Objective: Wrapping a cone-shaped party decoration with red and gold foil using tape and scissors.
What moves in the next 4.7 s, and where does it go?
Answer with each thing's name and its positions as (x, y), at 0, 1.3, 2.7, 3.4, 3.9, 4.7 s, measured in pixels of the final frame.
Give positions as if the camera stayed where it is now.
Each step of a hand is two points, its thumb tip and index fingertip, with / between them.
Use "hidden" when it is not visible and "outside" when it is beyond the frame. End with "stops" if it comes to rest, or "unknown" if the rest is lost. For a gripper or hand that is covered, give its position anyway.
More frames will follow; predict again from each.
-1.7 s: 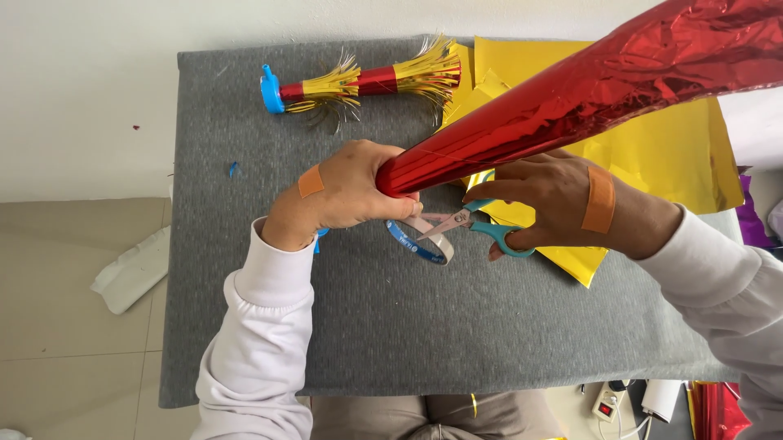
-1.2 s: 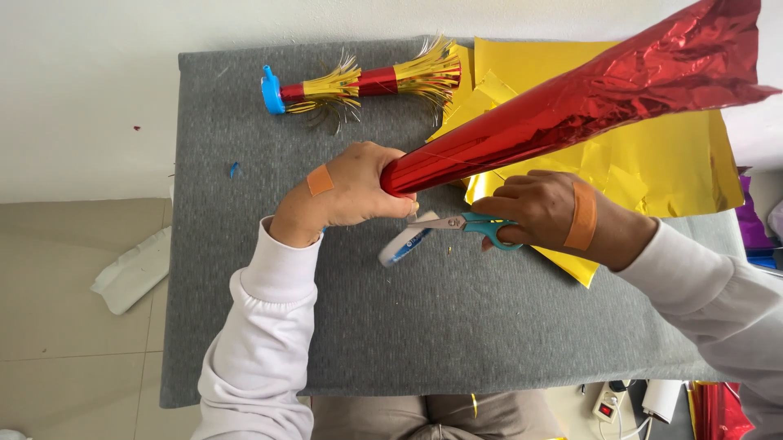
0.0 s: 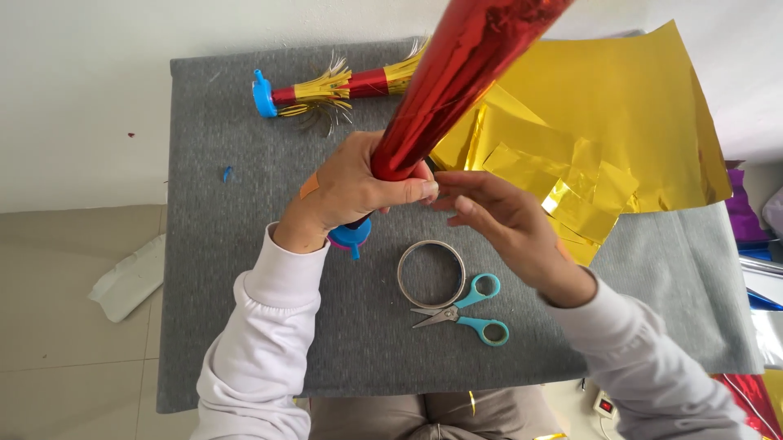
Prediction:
red foil cone horn with blue and pink mouthpiece: (422, 122) (388, 140) (379, 148) (372, 141) (407, 150) (486, 199)
left hand: (438, 193)/(436, 178) (428, 167)/(446, 160) (440, 180)/(434, 162) (411, 166)/(439, 151) (444, 180)/(451, 162) (496, 239)/(476, 186)
right hand: (457, 205)/(440, 176) (438, 206)/(439, 202) (404, 255)/(414, 209) (408, 266)/(410, 207) (428, 241)/(433, 181) (559, 146)/(550, 128)

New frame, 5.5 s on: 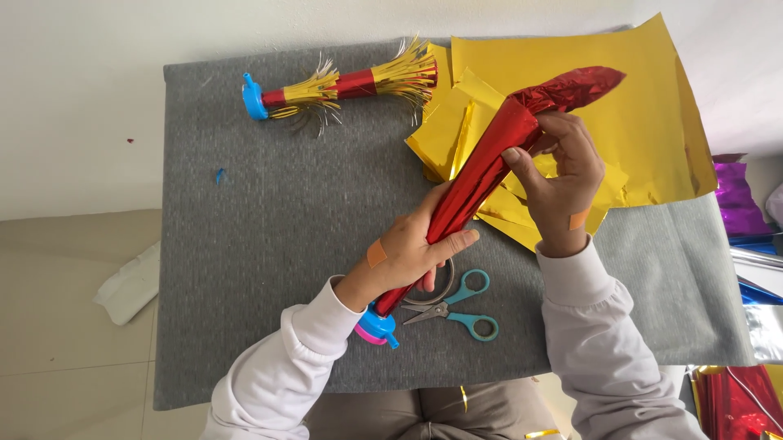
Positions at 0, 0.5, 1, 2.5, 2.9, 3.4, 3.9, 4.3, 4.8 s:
red foil cone horn with blue and pink mouthpiece: (460, 205) (461, 239) (462, 212) (431, 248) (424, 243) (393, 188) (345, 157) (356, 164) (357, 170)
left hand: (479, 234)/(462, 186) (477, 267)/(477, 225) (467, 230)/(480, 217) (460, 223)/(470, 188) (462, 221)/(454, 172) (393, 180)/(434, 140) (343, 142)/(360, 145) (394, 161)/(387, 160) (347, 146)/(367, 156)
right hand: (504, 148)/(531, 123) (515, 206)/(507, 205) (543, 139)/(578, 110) (475, 181)/(496, 144) (470, 179)/(470, 165) (535, 136)/(506, 140) (465, 177)/(471, 141) (430, 204)/(434, 182) (453, 199)/(462, 165)

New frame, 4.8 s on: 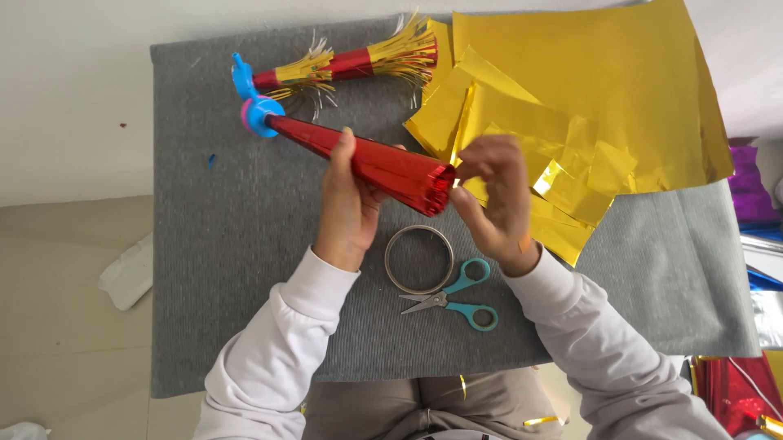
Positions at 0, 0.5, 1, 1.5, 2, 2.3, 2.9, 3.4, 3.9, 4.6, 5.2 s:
red foil cone horn with blue and pink mouthpiece: (357, 156) (352, 156) (349, 150) (367, 157) (351, 160) (367, 163) (359, 157) (354, 160) (353, 148) (313, 111) (308, 121)
left hand: (347, 131)/(368, 142) (349, 138)/(365, 143) (334, 126)/(355, 136) (377, 143)/(374, 145) (377, 143)/(374, 144) (355, 134)/(374, 121) (338, 129)/(360, 127) (347, 129)/(377, 128) (348, 125)/(367, 123) (312, 112)/(347, 132) (388, 152)/(377, 142)
right hand: (457, 188)/(467, 152) (422, 212)/(418, 215) (461, 190)/(470, 158) (428, 199)/(413, 171) (447, 176)/(433, 136) (476, 156)/(462, 131) (472, 154)/(452, 149) (473, 147)/(465, 128) (542, 114)/(528, 82) (552, 136)/(578, 106) (545, 141)/(572, 117)

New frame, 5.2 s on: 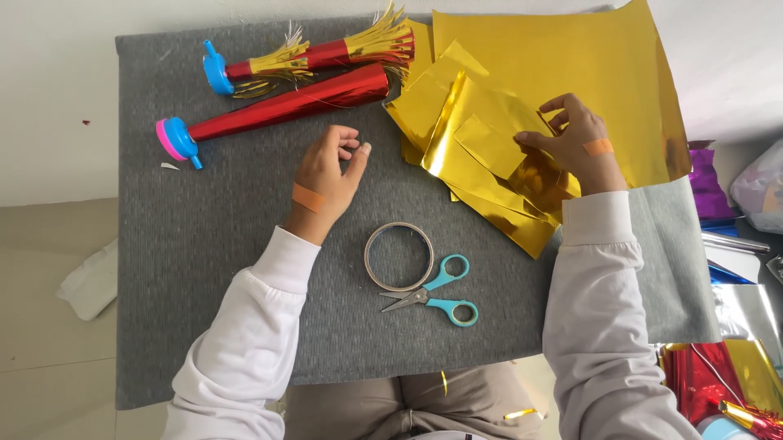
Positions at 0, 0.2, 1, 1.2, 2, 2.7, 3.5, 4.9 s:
roll of tape: (399, 257) (399, 257) (399, 257) (399, 257) (399, 257) (504, 154) (516, 145) (516, 145)
gold foil sheet with white back: (483, 153) (483, 153) (417, 183) (368, 192) (261, 113) (319, 124) (342, 213) (381, 193)
gold foil offcut with curled edge: (443, 79) (485, 93) (517, 74) stops
small gold foil strip: (508, 156) (508, 156) (490, 201) (455, 234) (531, 100) (544, 91) stops
left hand: (366, 148)/(354, 138) (387, 142)/(365, 126) (345, 168)/(338, 159) (293, 163)/(281, 163) (138, 117)/(130, 116) (197, 116)/(181, 104) (265, 194)/(186, 177) (308, 238)/(334, 227)
right hand: (521, 138)/(546, 114) (521, 134)/(540, 124) (581, 89)/(639, 60) (449, 175)/(457, 104) (516, 99)/(544, 75) (533, 96)/(528, 75) (455, 234)/(439, 229) (476, 229)/(455, 217)

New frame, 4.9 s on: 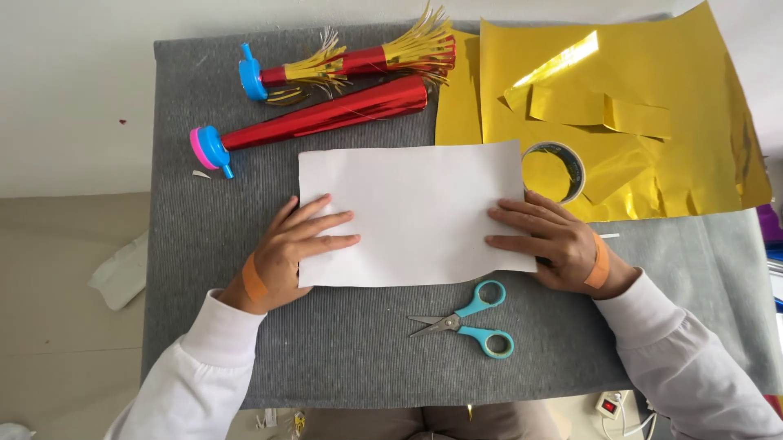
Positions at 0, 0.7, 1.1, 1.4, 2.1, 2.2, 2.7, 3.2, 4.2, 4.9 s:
gold foil sheet with white back: (414, 216) (407, 192) (398, 192) (396, 193) (394, 189) (394, 188) (391, 181) (395, 190) stops
left hand: (333, 255)/(360, 245) (321, 183)/(310, 187) (307, 178)/(293, 184) (307, 183)/(297, 180) (303, 184)/(290, 179) (301, 182)/(289, 179) (302, 179)/(293, 176) (298, 174)/(287, 175) (303, 171)/(278, 175) (301, 171)/(280, 177)
right hand: (512, 258)/(489, 243) (497, 185)/(509, 183) (475, 170)/(502, 179) (469, 172)/(491, 179) (465, 176)/(487, 157) (470, 170)/(489, 156) (483, 179)/(466, 174) (414, 270)/(430, 184) stops

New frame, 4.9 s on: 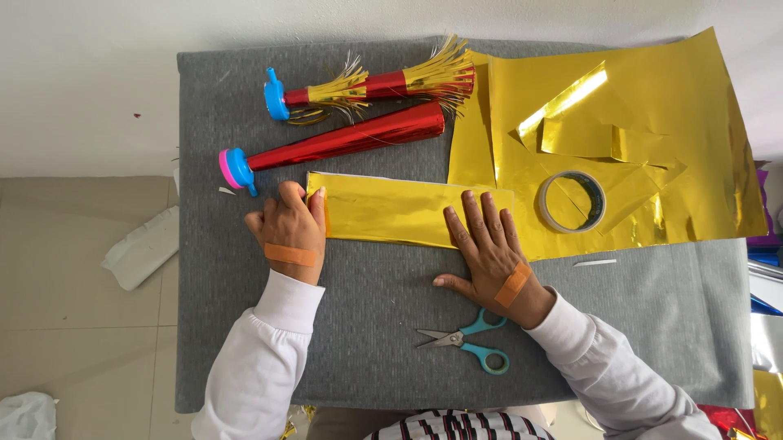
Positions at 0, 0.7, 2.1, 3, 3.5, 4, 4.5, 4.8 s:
gold foil sheet with white back: (410, 211) (409, 212) (410, 213) (407, 214) (411, 214) (408, 207) (401, 219) (460, 170)
left hand: (322, 191)/(302, 197) (343, 196)/(331, 187) (377, 254)/(384, 221) (417, 278)/(408, 236) (295, 269)/(264, 238) (439, 243)/(416, 250) (455, 261)/(410, 209) (473, 242)/(430, 161)
right hand: (429, 285)/(445, 211) (429, 286)/(446, 210) (429, 285)/(446, 209) (478, 307)/(489, 246) (486, 309)/(500, 250) (461, 229)/(476, 194) (461, 345)/(480, 280) (484, 369)/(482, 331)

